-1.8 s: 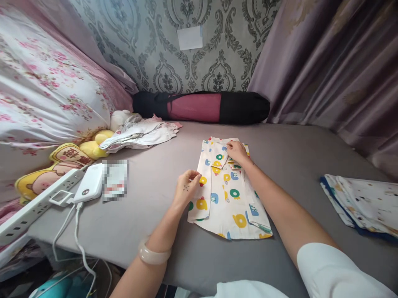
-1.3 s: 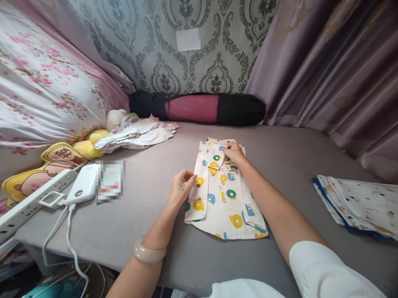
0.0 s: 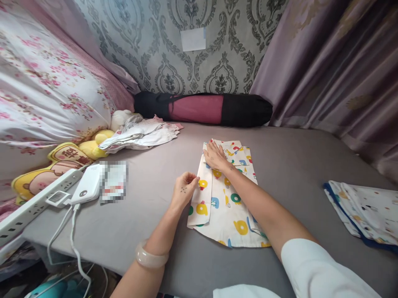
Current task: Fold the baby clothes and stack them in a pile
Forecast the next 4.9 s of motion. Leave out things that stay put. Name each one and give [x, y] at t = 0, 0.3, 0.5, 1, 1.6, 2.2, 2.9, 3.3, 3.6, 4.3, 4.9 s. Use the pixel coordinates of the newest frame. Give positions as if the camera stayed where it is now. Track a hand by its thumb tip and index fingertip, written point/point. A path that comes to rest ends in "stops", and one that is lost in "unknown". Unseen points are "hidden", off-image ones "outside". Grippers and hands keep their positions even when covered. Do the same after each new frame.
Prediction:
left hand: [199, 177]/[197, 180] [200, 179]/[199, 182] [200, 178]/[198, 181] [202, 180]/[201, 183] [204, 182]/[203, 185] [204, 184]/[204, 186] [205, 186]/[206, 188] stops
right hand: [205, 150]/[206, 144] [201, 152]/[206, 145] [202, 152]/[206, 146] [205, 155]/[208, 148] [220, 153]/[222, 146] [226, 153]/[230, 148] [228, 149]/[233, 144] [215, 149]/[218, 143] [215, 149]/[218, 143] [204, 149]/[205, 143] [206, 158]/[208, 150]

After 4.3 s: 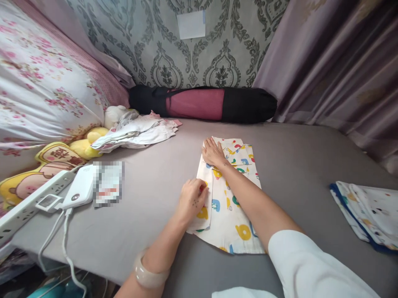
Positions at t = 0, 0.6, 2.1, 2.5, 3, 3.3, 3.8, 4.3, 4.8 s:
white baby shirt with colorful letters: [229, 193] [230, 192] [228, 190] [228, 189] [229, 192] [231, 193] [235, 196] [233, 184] [232, 180]
left hand: [205, 188]/[206, 191] [206, 189]/[207, 192] [224, 215]/[218, 194] [225, 219]/[221, 195] [195, 207]/[190, 196] [202, 211]/[192, 200] [204, 219]/[202, 215] [197, 196]/[198, 188] [224, 208]/[227, 188]
right hand: [203, 147]/[205, 141] [206, 157]/[208, 148] [236, 207]/[235, 187] [233, 210]/[232, 190] [273, 211]/[268, 202] [267, 218]/[263, 214] [275, 227]/[264, 228] [283, 204]/[271, 203] [241, 217]/[233, 194]

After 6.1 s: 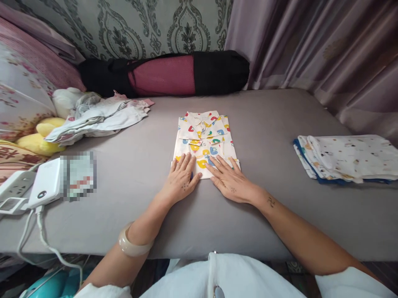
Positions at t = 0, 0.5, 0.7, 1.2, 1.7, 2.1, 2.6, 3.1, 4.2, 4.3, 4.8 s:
left hand: [201, 174]/[195, 157] [195, 172]/[188, 156] [188, 168]/[182, 155] [190, 169]/[187, 154] [201, 177]/[202, 178] [202, 176]/[202, 177] [197, 174]/[199, 167] [174, 178]/[193, 164] [181, 137]/[182, 143] [182, 134]/[183, 140] [184, 130]/[184, 131]
right hand: [211, 179]/[204, 166] [218, 175]/[211, 163] [225, 169]/[221, 154] [226, 168]/[223, 154] [214, 184]/[204, 178] [213, 183]/[204, 175] [232, 169]/[217, 159] [246, 170]/[224, 159] [231, 137]/[233, 143] [231, 134]/[232, 140] [230, 129]/[230, 129]

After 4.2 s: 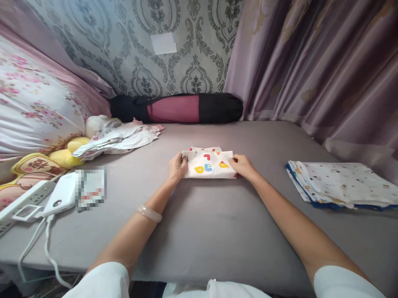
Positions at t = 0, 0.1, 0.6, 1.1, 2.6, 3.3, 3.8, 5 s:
left hand: [185, 158]/[185, 163] [186, 155]/[186, 160] [188, 151]/[188, 152] [186, 152]/[186, 151] [201, 155]/[194, 149] [194, 155]/[188, 150] [205, 161]/[200, 153] [174, 160]/[176, 156]
right hand: [229, 159]/[231, 165] [228, 156]/[229, 162] [228, 152]/[228, 152] [230, 154]/[228, 153] [212, 156]/[216, 149] [219, 155]/[224, 149] [209, 160]/[213, 151] [193, 156]/[198, 149]

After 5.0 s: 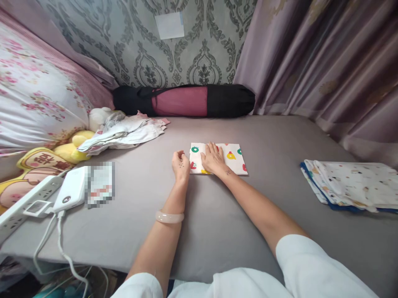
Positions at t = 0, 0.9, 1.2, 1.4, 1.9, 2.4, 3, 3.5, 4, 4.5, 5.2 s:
left hand: [183, 156]/[184, 152] [179, 158]/[180, 153] [179, 158]/[179, 153] [178, 158]/[179, 153] [183, 156]/[185, 151] [205, 162]/[204, 155] [213, 165]/[207, 156] unknown
right hand: [202, 153]/[207, 145] [189, 152]/[193, 144] [189, 153]/[193, 145] [186, 157]/[189, 148] [193, 154]/[194, 145] [208, 153]/[211, 146] [220, 152]/[224, 145] [226, 150]/[230, 143] [228, 152]/[232, 146] [225, 156]/[230, 148] [213, 162]/[216, 151]

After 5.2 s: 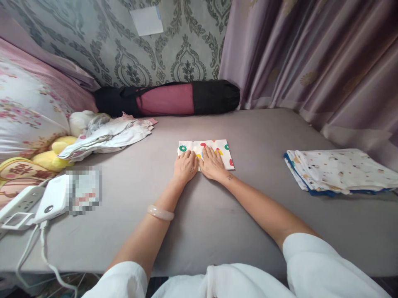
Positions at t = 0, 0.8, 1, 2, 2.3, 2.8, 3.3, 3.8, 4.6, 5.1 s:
white baby shirt with colorful letters: [205, 156] [205, 156] [205, 156] [206, 138] [208, 132] [208, 155] [207, 161] stops
left hand: [197, 158]/[196, 157] [188, 144]/[188, 143] [188, 144]/[188, 143] [187, 126]/[189, 124] [185, 127]/[189, 125] [183, 165]/[193, 163] [182, 180]/[193, 175] [207, 155]/[206, 145] [203, 152]/[205, 144] [203, 153]/[204, 146]
right hand: [201, 159]/[204, 148] [216, 140]/[215, 141] [218, 141]/[215, 141] [228, 126]/[221, 125] [232, 128]/[224, 128] [232, 163]/[222, 162] [235, 176]/[219, 173] [210, 156]/[208, 145] [208, 154]/[206, 144] [207, 155]/[205, 146]

